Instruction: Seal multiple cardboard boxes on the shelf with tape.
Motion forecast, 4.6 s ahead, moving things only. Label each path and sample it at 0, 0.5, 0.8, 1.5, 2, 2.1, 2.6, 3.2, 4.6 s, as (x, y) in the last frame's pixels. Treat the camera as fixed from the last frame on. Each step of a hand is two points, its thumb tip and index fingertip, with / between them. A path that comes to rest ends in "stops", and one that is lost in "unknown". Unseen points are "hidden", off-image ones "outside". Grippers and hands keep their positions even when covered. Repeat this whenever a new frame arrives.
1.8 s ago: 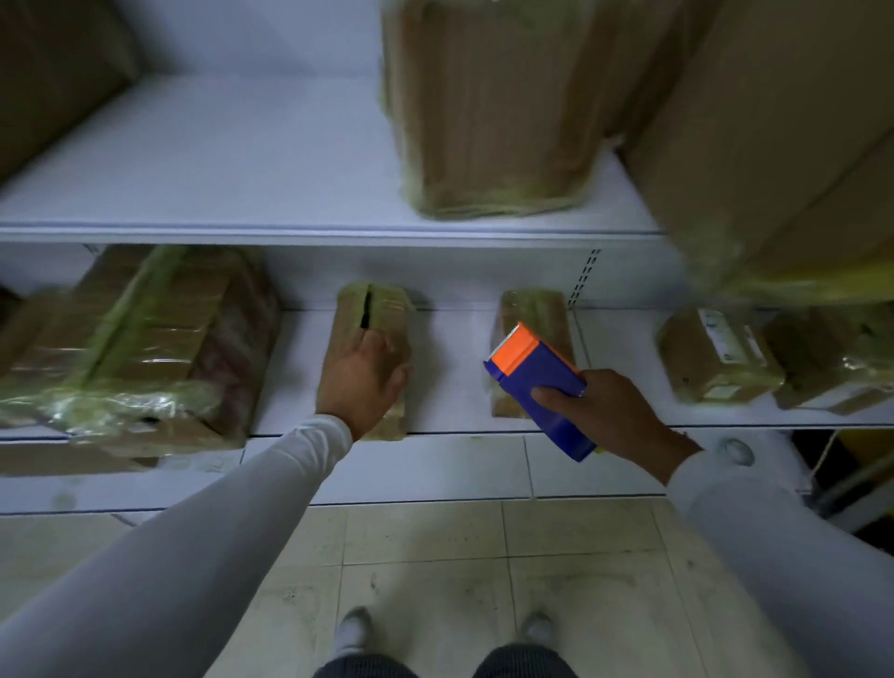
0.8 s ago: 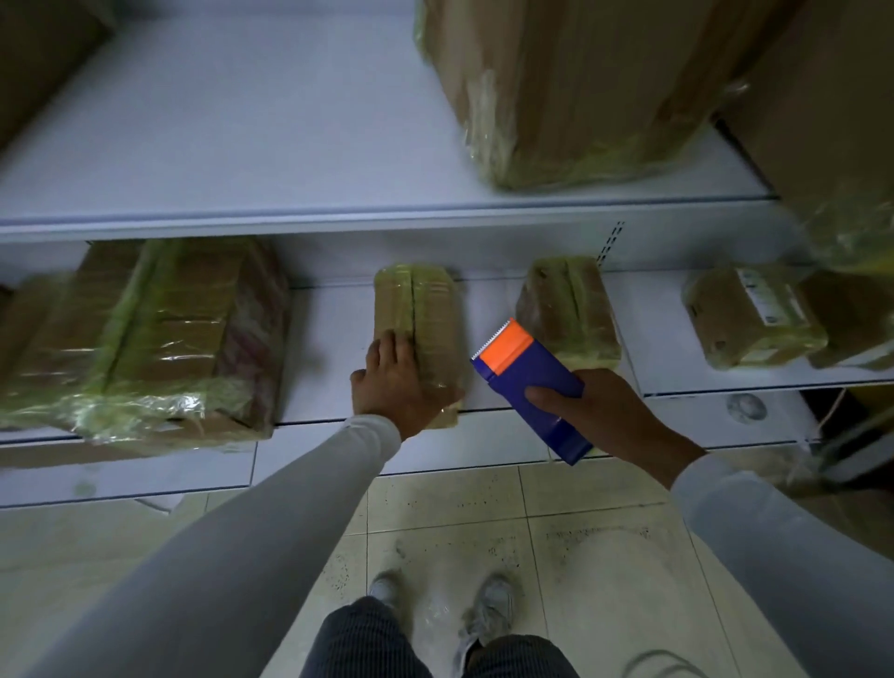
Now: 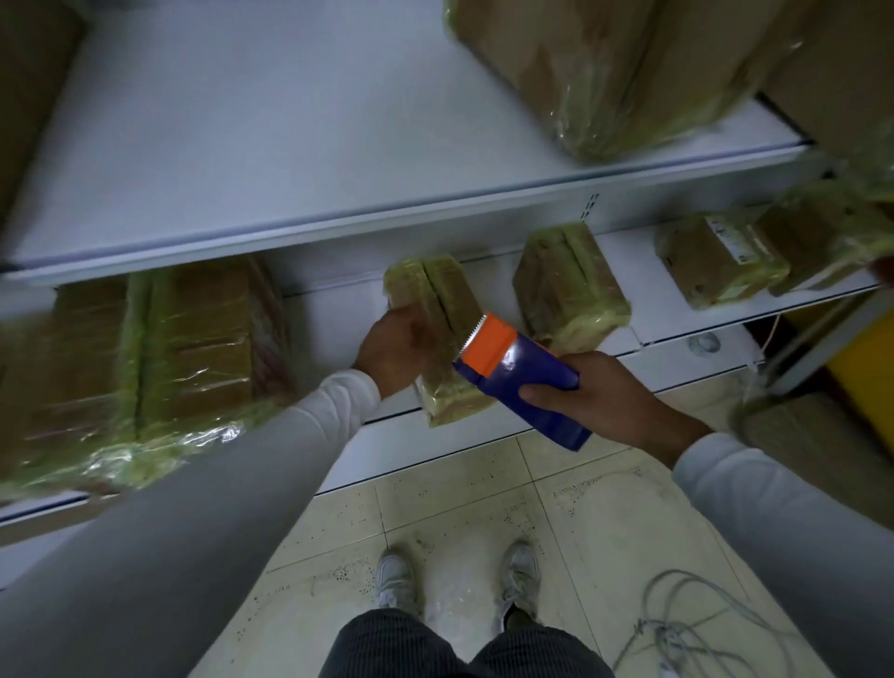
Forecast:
blue and orange tape dispenser: (521, 380) (575, 375) (580, 380) (513, 378) (490, 384) (492, 367) (512, 296) (500, 298) (548, 346)
small narrow taped cardboard box: (439, 337) (458, 342) (468, 332) (438, 326) (438, 326) (438, 326) (438, 326) (438, 326) (426, 340)
left hand: (445, 338)/(436, 335) (421, 354)/(432, 315) (435, 377)/(437, 312) (452, 364)/(470, 335) (419, 371)/(435, 367) (403, 361)/(416, 357) (344, 332)/(349, 346) (358, 329)/(366, 346) (408, 359)/(385, 307)
right hand: (523, 390)/(538, 395) (574, 383)/(595, 394) (584, 388)/(594, 397) (526, 403)/(511, 372) (500, 401)/(492, 381) (503, 383)/(502, 369) (517, 299)/(521, 306) (485, 302)/(506, 306) (534, 350)/(536, 350)

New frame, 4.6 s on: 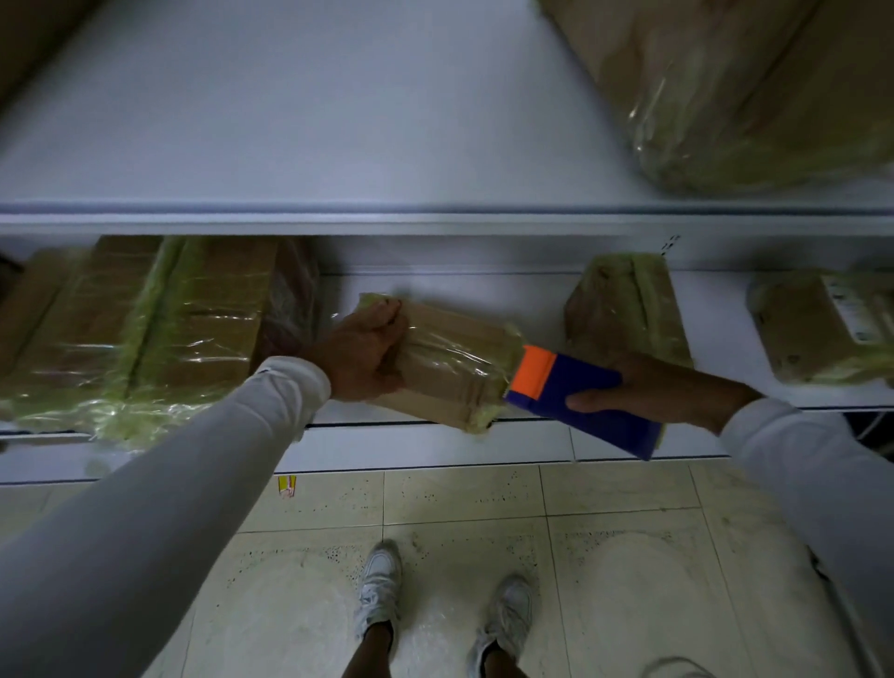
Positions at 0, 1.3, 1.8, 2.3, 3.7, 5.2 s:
blue and orange tape dispenser: (581, 397) (594, 451) (583, 436) (535, 435) (573, 390) (552, 392)
small narrow taped cardboard box: (437, 361) (436, 329) (454, 323) (451, 320) (451, 320) (463, 301)
left hand: (421, 373)/(412, 309) (482, 405)/(482, 327) (464, 401)/(492, 325) (452, 369)/(475, 343) (383, 367)/(398, 373) (467, 373)/(486, 315)
right hand: (562, 399)/(567, 397) (580, 446)/(618, 477) (571, 443)/(593, 459) (530, 465)/(540, 444) (562, 399)/(566, 394) (537, 405)/(555, 407)

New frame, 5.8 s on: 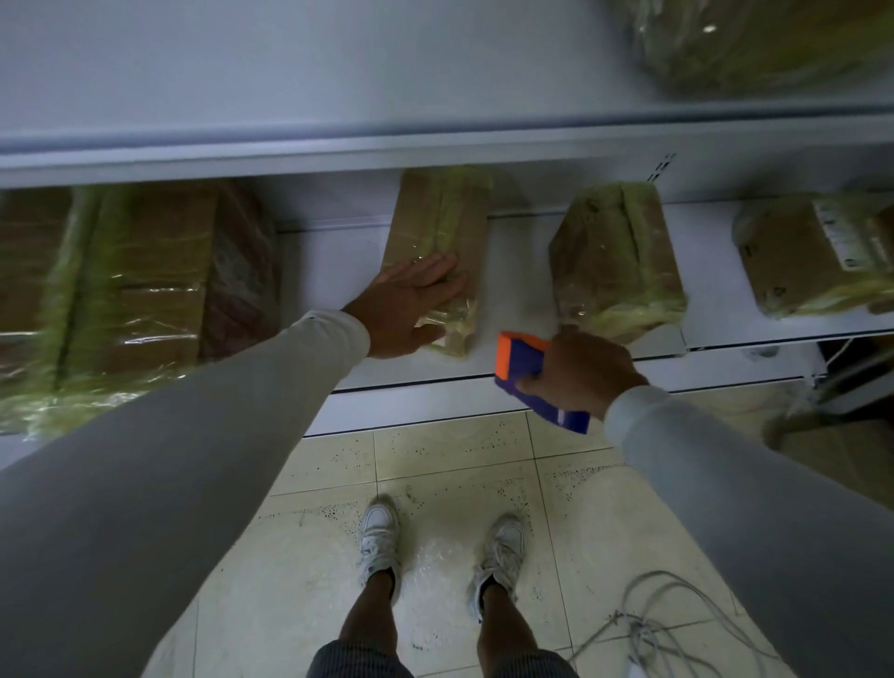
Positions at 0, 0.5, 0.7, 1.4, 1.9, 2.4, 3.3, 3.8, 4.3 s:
blue and orange tape dispenser: (538, 380) (561, 395) (569, 391) (591, 388) (579, 401) (525, 401) (559, 363) (543, 342) (539, 339)
small narrow taped cardboard box: (436, 259) (448, 259) (435, 293) (406, 291) (439, 284) (428, 272) stops
left hand: (447, 333)/(463, 271) (460, 336)/(461, 289) (427, 353)/(421, 315) (480, 345)/(446, 294) (453, 348)/(463, 287) (435, 357)/(455, 307) (344, 347)/(356, 359) (380, 323)/(371, 319) (406, 323)/(408, 279)
right hand: (516, 380)/(550, 379) (544, 393)/(584, 410) (555, 389)/(597, 410) (581, 387)/(616, 412) (568, 407)/(602, 424) (525, 430)/(534, 406) (552, 377)/(579, 373) (532, 355)/(546, 351) (528, 351)/(545, 351)

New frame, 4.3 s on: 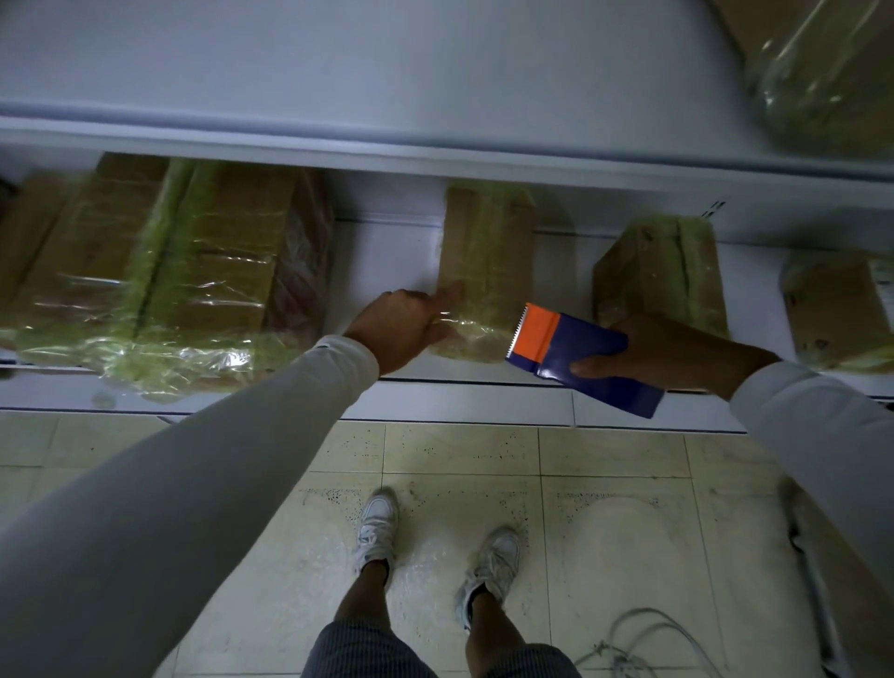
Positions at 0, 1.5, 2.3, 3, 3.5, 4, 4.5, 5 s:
blue and orange tape dispenser: (583, 356) (559, 389) (612, 392) (375, 334) (306, 394) (304, 382) (230, 397) (246, 411)
small narrow taped cardboard box: (485, 270) (461, 262) (473, 261) (441, 263) stops
large cardboard box with yellow tape: (189, 273) (189, 273) (189, 273) (189, 273) (187, 271) (244, 296) (177, 292) (198, 317)
left hand: (454, 322)/(461, 281) (479, 338)/(481, 282) (514, 344)/(497, 265) (195, 365)/(162, 297) (167, 369)/(139, 286) (114, 363)/(142, 293) (83, 400)/(135, 278) (97, 390)/(142, 278)
right hand: (570, 366)/(585, 369) (543, 387)/(582, 394) (599, 392)/(631, 414) (352, 343)/(400, 352) (287, 403)/(331, 410) (273, 400)/(334, 393) (213, 408)/(249, 410) (231, 422)/(263, 435)

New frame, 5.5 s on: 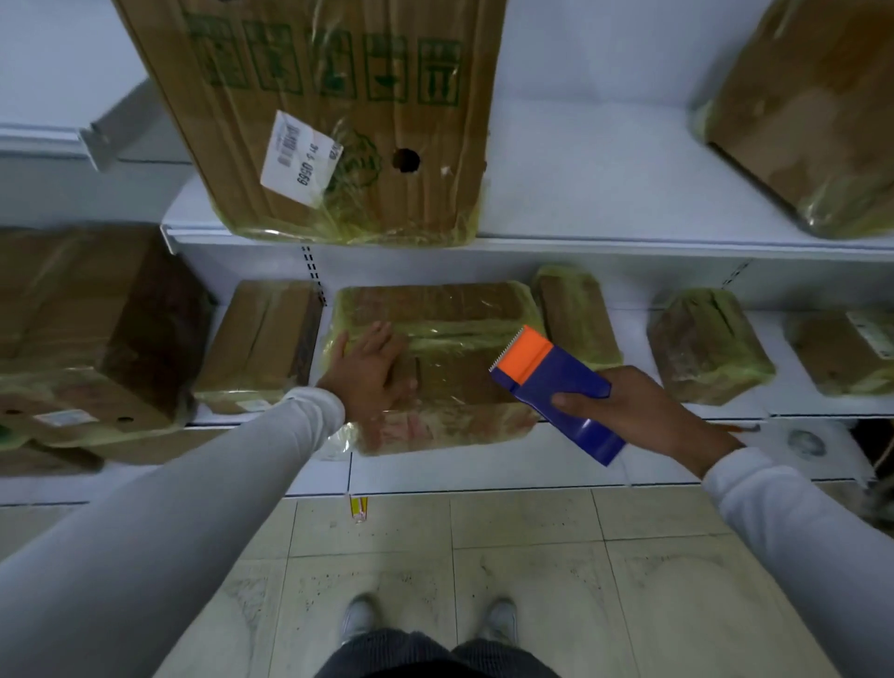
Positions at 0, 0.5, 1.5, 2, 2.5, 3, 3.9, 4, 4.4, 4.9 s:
blue and orange tape dispenser: (557, 391) (450, 386) (482, 324) (472, 332) (436, 344) (497, 333) (616, 377) (600, 385) (576, 406) (603, 398)
large cardboard box with yellow tape: (433, 363) (437, 358) (437, 358) (437, 358) (408, 358) (403, 361) (400, 351) (399, 352) (399, 356) (422, 348)
left hand: (417, 373)/(411, 336) (394, 357)/(402, 372) (325, 351)/(327, 360) (352, 334)/(338, 343) (325, 330)/(317, 305) (350, 340)/(352, 320) (460, 346)/(454, 322) (460, 347)/(454, 322) (470, 343)/(461, 311) (492, 392)/(495, 331)
right hand: (550, 398)/(562, 409) (451, 397)/(456, 386) (467, 325)/(487, 336) (453, 335)/(489, 340) (414, 349)/(453, 352) (490, 338)/(514, 347) (600, 378)/(624, 390) (575, 388)/(603, 396) (559, 400)/(588, 405) (596, 401)/(609, 418)

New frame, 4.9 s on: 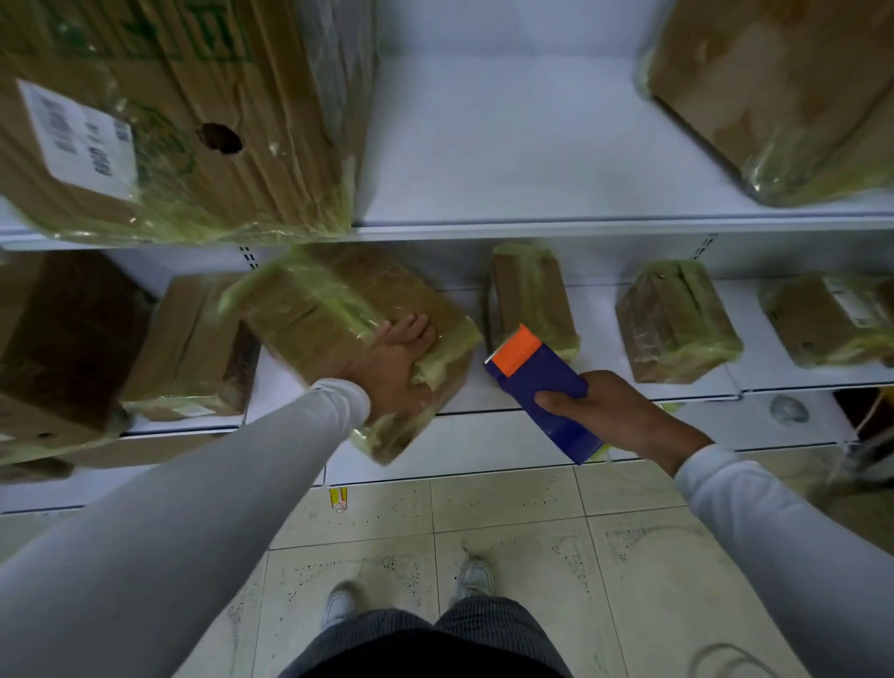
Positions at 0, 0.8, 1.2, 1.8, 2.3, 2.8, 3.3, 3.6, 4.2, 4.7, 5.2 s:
blue and orange tape dispenser: (543, 391) (474, 424) (385, 435) (409, 412) (430, 399) (425, 394) (422, 397) (424, 399) (479, 405) (505, 409) (498, 414)
large cardboard box with yellow tape: (356, 343) (359, 338) (361, 334) (361, 334) (361, 334) (361, 334) (361, 334) (362, 332) (335, 337) stops
left hand: (431, 387)/(435, 320) (380, 413)/(385, 344) (317, 403)/(341, 383) (223, 405)/(234, 414) (257, 412)/(270, 414) (298, 415)/(298, 374) (307, 407)/(290, 339) (344, 396)/(355, 348) (372, 407)/(373, 338) (378, 391)/(392, 347) (439, 407)/(406, 330)
right hand: (536, 394)/(551, 413) (470, 440)/(483, 432) (385, 459)/(394, 440) (389, 428)/(423, 418) (420, 411)/(446, 405) (412, 405)/(435, 402) (405, 407)/(425, 402) (405, 411)/(421, 401) (468, 414)/(480, 407) (481, 417)/(503, 413) (481, 413)/(511, 410)

